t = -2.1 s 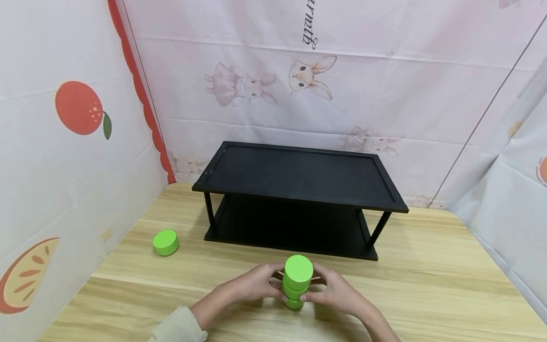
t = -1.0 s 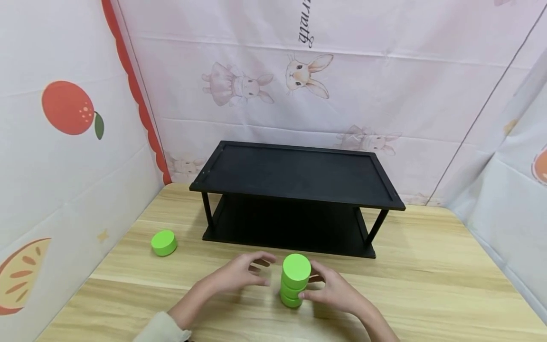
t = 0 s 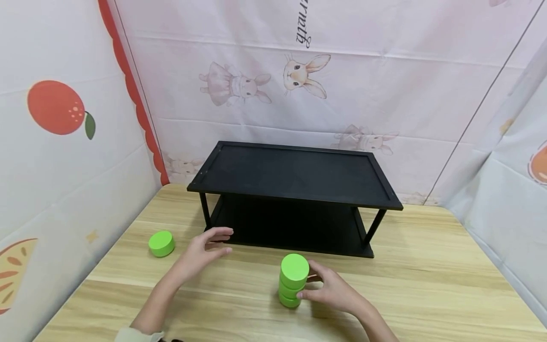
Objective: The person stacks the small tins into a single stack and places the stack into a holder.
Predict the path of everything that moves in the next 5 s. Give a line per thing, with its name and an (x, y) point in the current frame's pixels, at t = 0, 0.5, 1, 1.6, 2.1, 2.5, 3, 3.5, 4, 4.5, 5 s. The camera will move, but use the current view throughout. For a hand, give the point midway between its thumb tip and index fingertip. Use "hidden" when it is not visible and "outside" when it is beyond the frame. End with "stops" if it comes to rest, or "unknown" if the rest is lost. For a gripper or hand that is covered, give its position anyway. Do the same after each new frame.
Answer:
left hand: (228, 239) (194, 228) (167, 224) (155, 231) (157, 238) (157, 242) (158, 241) (157, 241) (158, 241) (160, 240) (166, 233)

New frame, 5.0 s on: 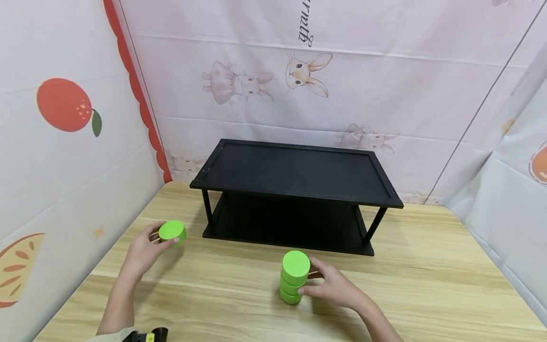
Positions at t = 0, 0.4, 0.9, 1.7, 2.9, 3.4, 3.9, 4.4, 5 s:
small green round tin: (173, 233) (178, 232) (183, 232) (197, 233) (217, 232) (225, 232) (234, 233) (241, 234) (249, 233)
left hand: (169, 229) (174, 228) (180, 228) (194, 230) (213, 229) (222, 230) (232, 231) (239, 232) (246, 231)

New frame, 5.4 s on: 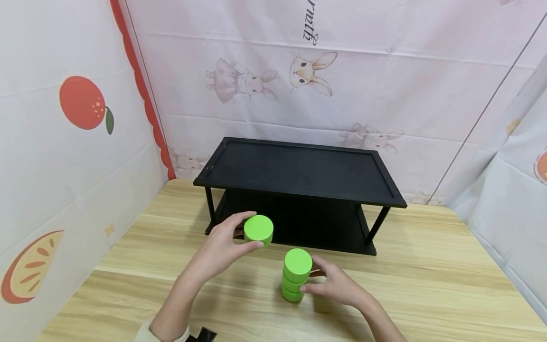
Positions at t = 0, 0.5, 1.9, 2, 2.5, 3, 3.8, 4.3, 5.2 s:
small green round tin: (258, 231) (270, 233) (295, 246) (295, 246) (299, 250) stops
left hand: (255, 229) (267, 230) (291, 242) (292, 243) (297, 246) (298, 249) (297, 248) (292, 253) (291, 270)

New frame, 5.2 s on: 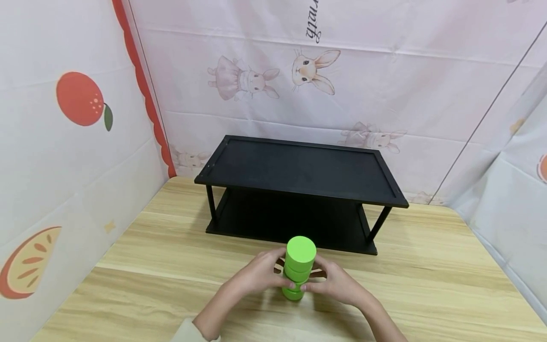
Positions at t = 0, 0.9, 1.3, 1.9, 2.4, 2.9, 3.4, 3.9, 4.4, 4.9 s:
left hand: (292, 271) (293, 271) (291, 276) (289, 283) (289, 284) (291, 284) (290, 283) (290, 283) (290, 283) (290, 277)

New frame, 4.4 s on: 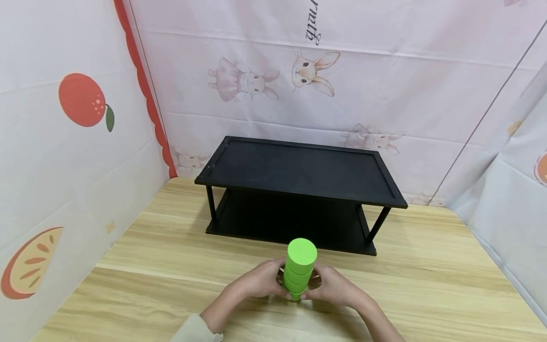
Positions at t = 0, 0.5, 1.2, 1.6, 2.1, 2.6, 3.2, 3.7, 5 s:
small green round tin: (302, 256) (302, 249) (301, 242) (301, 239) (302, 236) (302, 234) (303, 230) (301, 227) (301, 219)
stack of green round tins: (297, 282) (297, 276) (296, 270) (296, 267) (296, 265) (296, 263) (296, 259) (295, 257) (294, 249)
left hand: (290, 283) (291, 278) (290, 274) (290, 272) (290, 270) (289, 268) (289, 265) (288, 262) (287, 255)
right hand: (295, 284) (296, 278) (296, 274) (295, 271) (293, 269) (293, 269) (292, 264) (292, 261) (290, 255)

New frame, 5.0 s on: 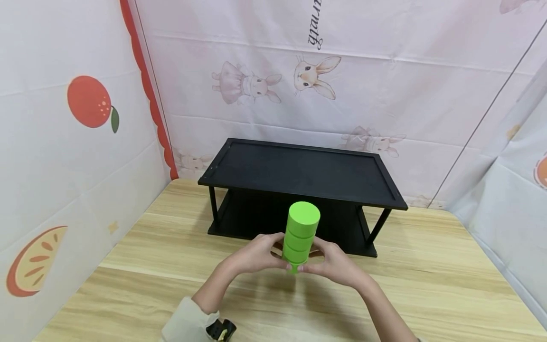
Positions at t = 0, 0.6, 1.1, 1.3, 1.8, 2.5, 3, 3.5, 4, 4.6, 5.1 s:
small green round tin: (303, 219) (305, 216) (306, 213) (306, 211) (308, 207) (308, 202) (310, 199) (311, 195) (311, 189) (312, 185) (313, 180)
stack of green round tins: (297, 249) (298, 246) (299, 244) (300, 243) (301, 238) (302, 235) (304, 231) (304, 227) (304, 222) (304, 218) (305, 214)
left hand: (289, 256) (290, 254) (291, 253) (292, 251) (293, 247) (293, 242) (294, 238) (295, 235) (295, 231) (296, 227) (297, 222)
right hand: (293, 256) (294, 254) (295, 253) (295, 251) (297, 247) (298, 243) (299, 239) (300, 236) (301, 232) (301, 227) (302, 222)

